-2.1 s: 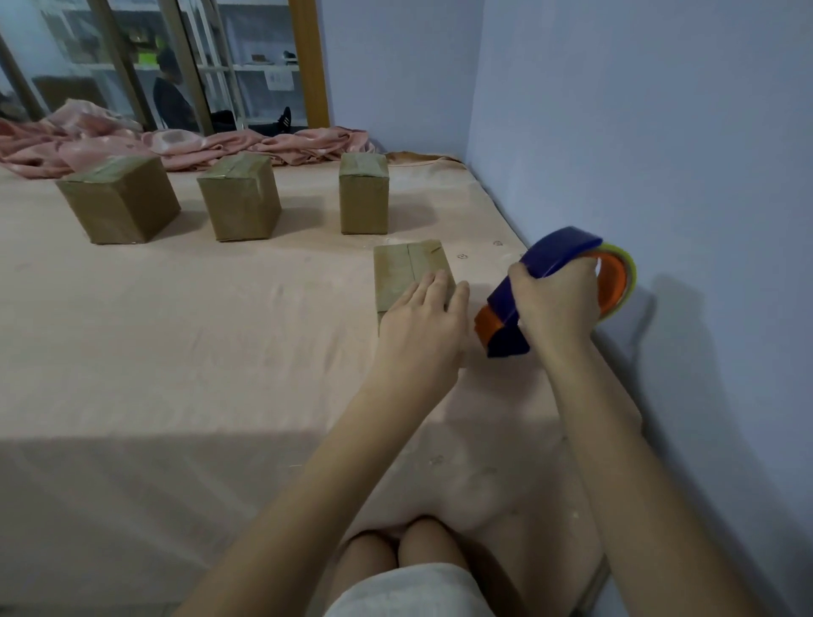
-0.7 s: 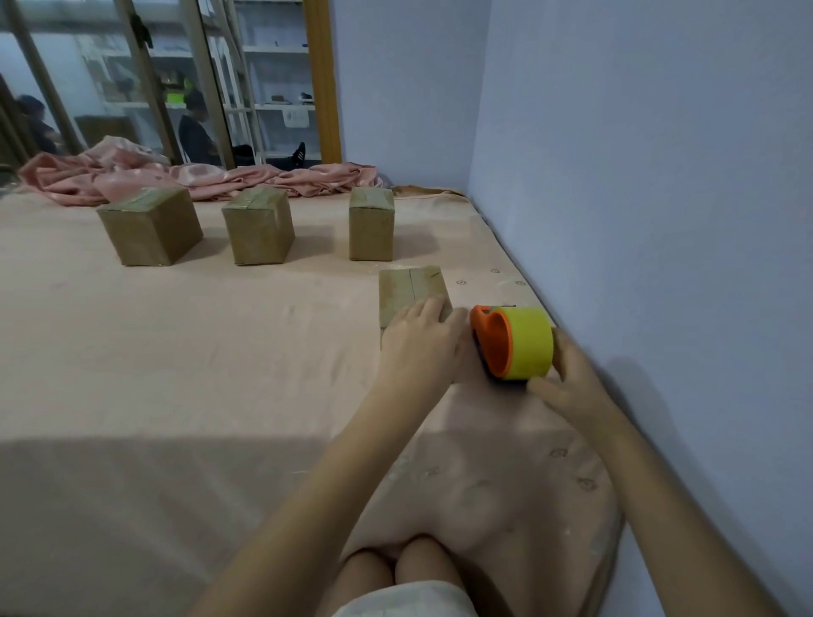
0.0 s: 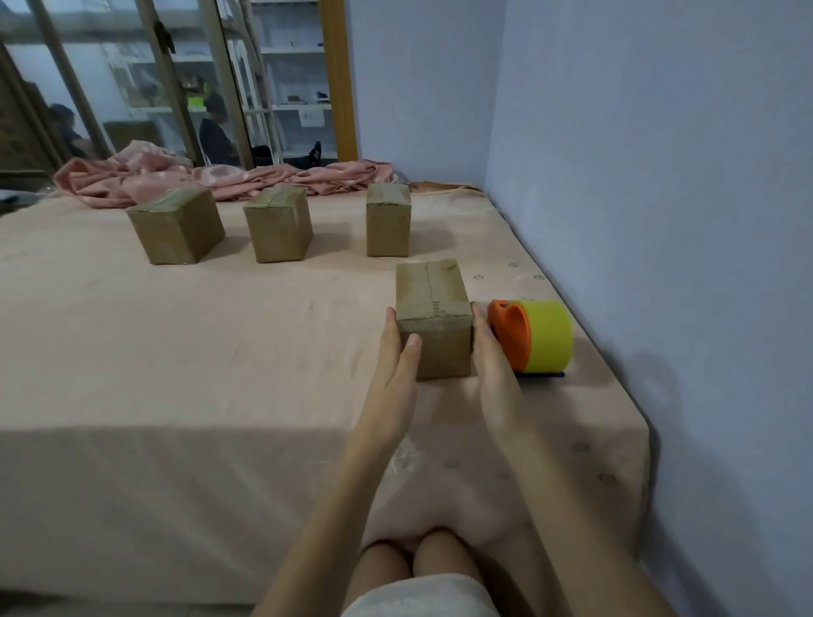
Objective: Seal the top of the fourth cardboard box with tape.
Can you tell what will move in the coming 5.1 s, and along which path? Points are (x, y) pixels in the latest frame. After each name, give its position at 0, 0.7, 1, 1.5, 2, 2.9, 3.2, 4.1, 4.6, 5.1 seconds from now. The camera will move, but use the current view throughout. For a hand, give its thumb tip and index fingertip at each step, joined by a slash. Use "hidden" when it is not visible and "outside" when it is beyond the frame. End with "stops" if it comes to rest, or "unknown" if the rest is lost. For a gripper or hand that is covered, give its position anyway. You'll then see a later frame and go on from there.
small brown cardboard box: (433, 318) (424, 335) (426, 335) (427, 335) (425, 335) (424, 333) (425, 332) (421, 331) (396, 336) (395, 323)
left hand: (415, 337)/(392, 307) (386, 347)/(382, 319) (386, 347)/(383, 320) (401, 344)/(393, 324) (401, 356)/(383, 321) (415, 332)/(399, 317) (413, 335)/(394, 316) (407, 337)/(393, 320) (362, 316)/(345, 293) (382, 355)/(360, 332)
right hand: (479, 319)/(468, 298) (461, 347)/(464, 321) (461, 345)/(468, 318) (461, 345)/(467, 320) (455, 351)/(469, 320) (448, 328)/(451, 317) (450, 331)/(459, 315) (454, 327)/(456, 312) (483, 274)/(474, 267) (464, 277)/(442, 279)

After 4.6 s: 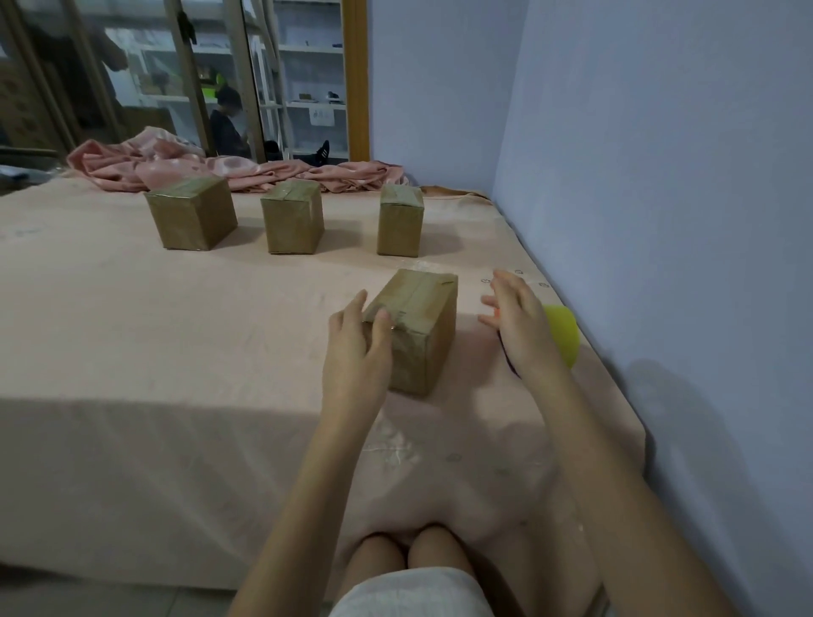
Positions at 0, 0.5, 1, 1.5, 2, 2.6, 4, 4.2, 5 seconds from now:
small brown cardboard box: (412, 329) (411, 317) (458, 322) (451, 325) (465, 325) (458, 322) stops
blue and orange tape dispenser with yellow roll: (549, 338) (549, 338) (549, 338) (549, 338) (552, 332) (625, 296) (574, 343) (570, 335) (564, 272)
left hand: (380, 309)/(363, 286) (398, 347)/(376, 324) (443, 270)/(448, 281) (423, 267)/(403, 240) (471, 341)/(465, 292) (465, 306)/(449, 264) (469, 328)/(482, 341) (466, 333)/(474, 347) (412, 296)/(415, 320)
right hand: (496, 276)/(486, 269) (478, 278)/(455, 279) (422, 416)/(447, 362) (551, 369)/(609, 324) (527, 365)/(544, 347) (667, 237)/(666, 241) (596, 307)/(599, 316) (589, 296)/(598, 305) (548, 239)/(592, 238)

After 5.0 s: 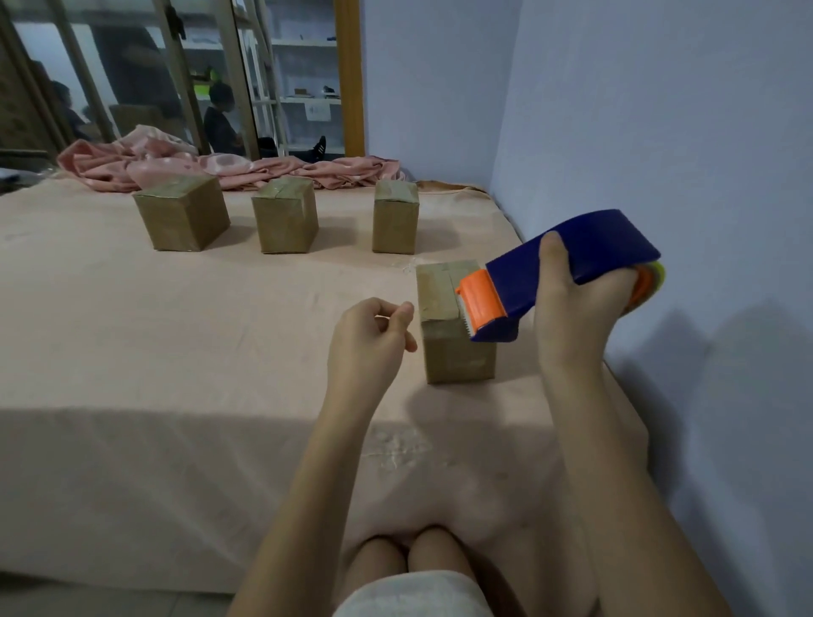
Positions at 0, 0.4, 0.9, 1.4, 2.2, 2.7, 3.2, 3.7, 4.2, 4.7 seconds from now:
small brown cardboard box: (453, 323) (453, 323) (453, 323) (453, 323) (456, 321) (458, 319) (463, 319) (466, 317) (469, 317) (392, 319)
blue and orange tape dispenser with yellow roll: (560, 271) (534, 244) (520, 249) (524, 252) (530, 254) (546, 274) (559, 279) (564, 280) (562, 281) (472, 306)
left hand: (404, 297)/(408, 321) (399, 296)/(403, 317) (407, 311)/(416, 333) (416, 347)/(421, 351) (451, 352)/(439, 313) (447, 357)/(450, 327) (450, 352)/(454, 325) (461, 349)/(464, 329) (464, 352)/(468, 332) (371, 347)/(375, 317)
right hand: (544, 235)/(590, 233) (489, 222)/(541, 201) (474, 229)/(521, 205) (482, 231)/(528, 209) (488, 228)/(536, 206) (536, 238)/(564, 235) (556, 241)/(581, 240) (560, 248)/(574, 248) (563, 251)/(579, 253) (482, 277)/(492, 285)

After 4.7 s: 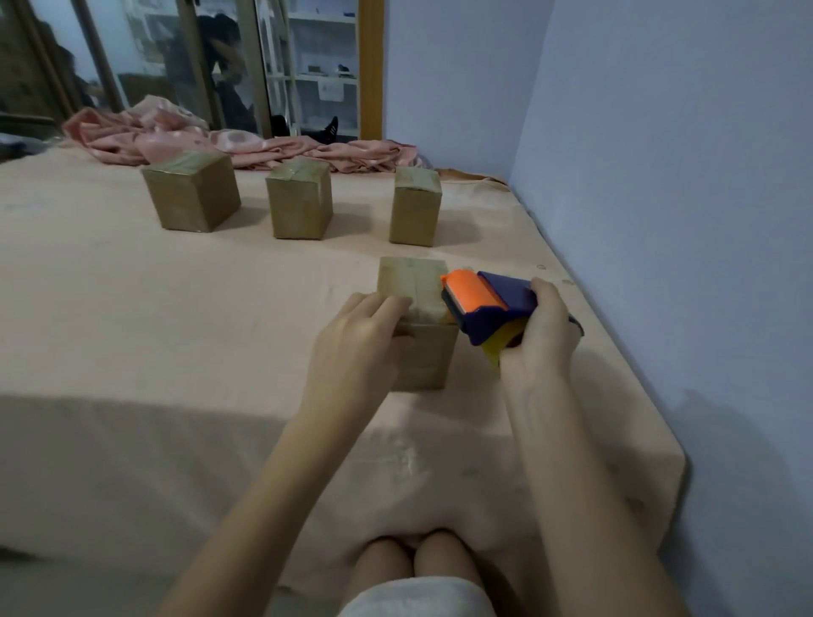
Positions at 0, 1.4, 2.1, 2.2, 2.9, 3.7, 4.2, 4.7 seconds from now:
small brown cardboard box: (417, 321) (406, 318) (411, 319) (410, 319) (401, 314) (410, 316) stops
blue and orange tape dispenser with yellow roll: (507, 313) (519, 276) (561, 266) (561, 268) (562, 267) (565, 277) (558, 299) (559, 281)
left hand: (393, 350)/(399, 319) (412, 351)/(409, 320) (412, 348)/(409, 322) (412, 349)/(407, 321) (430, 351)/(429, 335) (444, 349)/(437, 327) (442, 337)/(435, 316) (436, 357)/(437, 325)
right hand: (517, 281)/(527, 290) (506, 238)/(539, 238) (553, 228)/(580, 227) (550, 228)/(583, 224) (545, 231)/(587, 224) (550, 241)/(590, 233) (549, 262)/(582, 260) (536, 251)/(555, 245)

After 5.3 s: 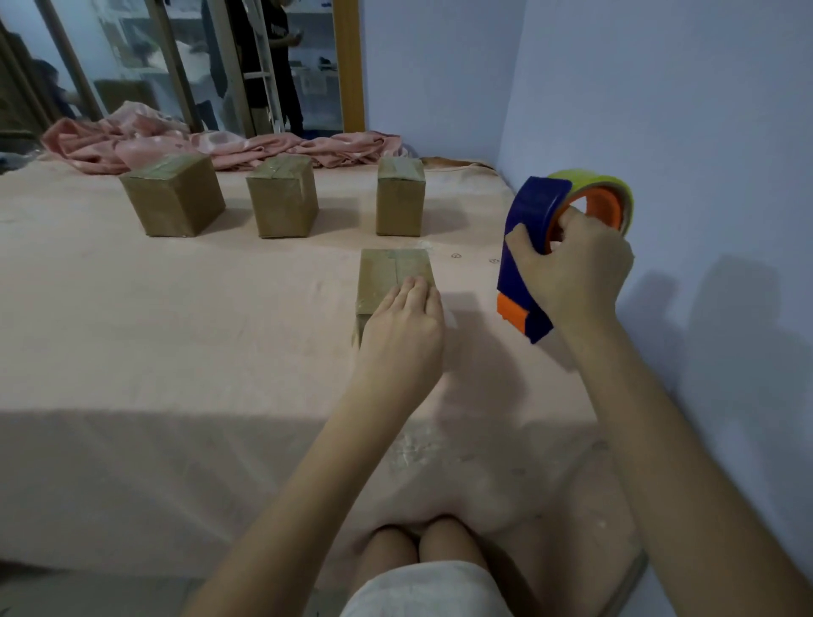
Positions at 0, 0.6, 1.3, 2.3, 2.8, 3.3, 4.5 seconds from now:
small brown cardboard box: (395, 305) (418, 308) (432, 316) (416, 327) stops
blue and orange tape dispenser with yellow roll: (560, 246) (524, 303) (526, 332) stops
left hand: (435, 309)/(435, 261) (442, 341)/(444, 298) (477, 320)/(439, 240) (376, 340)/(374, 309) (383, 335)/(376, 311) (399, 335)/(379, 317) (396, 328)/(384, 323)
right hand: (520, 218)/(540, 230) (521, 349)/(519, 317) (599, 333)/(585, 293) (451, 343)/(461, 310) (456, 336)/(462, 309) (446, 339)/(463, 309) (430, 326)/(455, 309)

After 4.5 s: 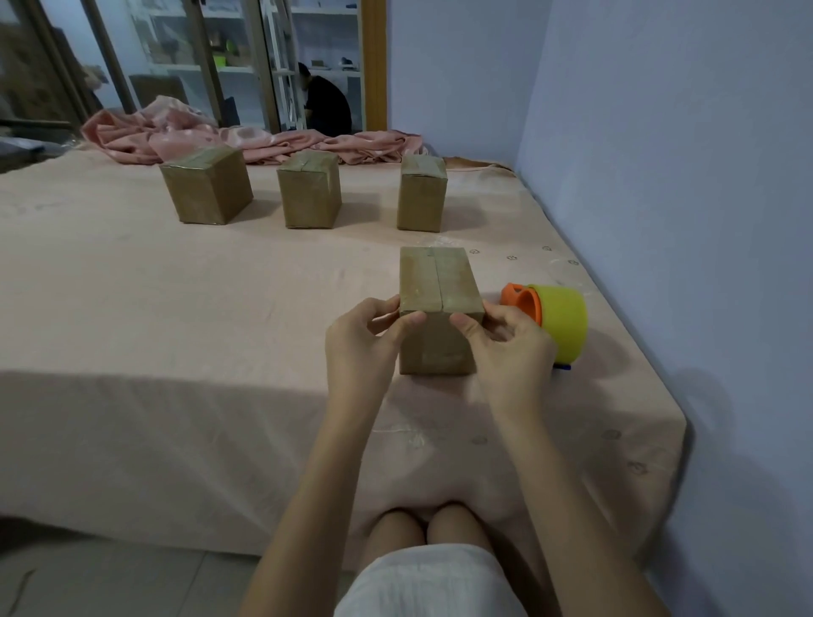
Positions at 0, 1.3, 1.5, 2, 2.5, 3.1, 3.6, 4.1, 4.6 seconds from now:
small brown cardboard box: (438, 310) (433, 241) (443, 219) (509, 201) (511, 196) (497, 195) stops
left hand: (420, 311)/(409, 307) (445, 283)/(412, 242) (491, 245)/(427, 216) (555, 207)/(487, 205) (547, 197)/(491, 196) (523, 208)/(470, 200) (485, 230)/(480, 242) (447, 298)/(454, 311) (430, 309)/(440, 321)
right hand: (452, 311)/(475, 297) (443, 282)/(465, 251) (479, 271)/(470, 234) (560, 218)/(567, 213) (550, 221)/(557, 223) (539, 229)/(542, 228) (573, 218)/(572, 230) (541, 275)/(556, 284) (535, 285)/(558, 316)

